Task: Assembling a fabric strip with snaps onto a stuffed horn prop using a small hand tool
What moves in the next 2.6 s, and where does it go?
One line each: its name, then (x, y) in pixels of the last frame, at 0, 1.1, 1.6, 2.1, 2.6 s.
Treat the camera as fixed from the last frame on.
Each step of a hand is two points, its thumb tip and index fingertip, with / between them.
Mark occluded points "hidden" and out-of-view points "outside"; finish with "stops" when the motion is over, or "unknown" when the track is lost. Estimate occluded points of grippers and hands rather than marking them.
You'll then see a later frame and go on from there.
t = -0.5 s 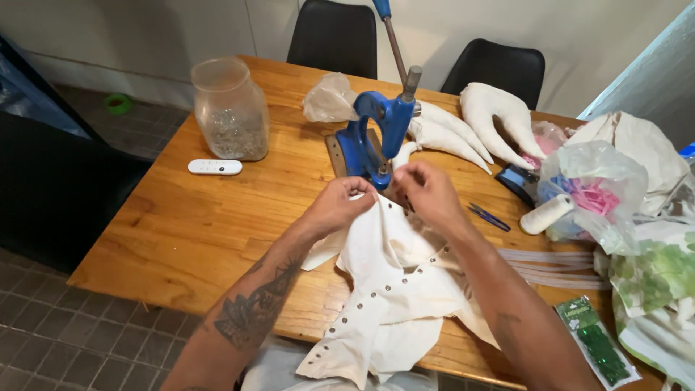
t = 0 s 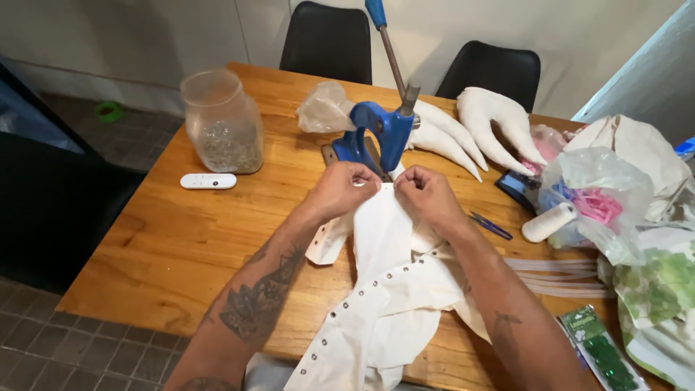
white fabric piece with metal snaps: (382, 278) (382, 267) (380, 261) stops
right hand: (399, 181)/(397, 182) (393, 179)/(393, 178) (386, 170)/(389, 177) (386, 179)/(388, 178) (389, 181)/(391, 180)

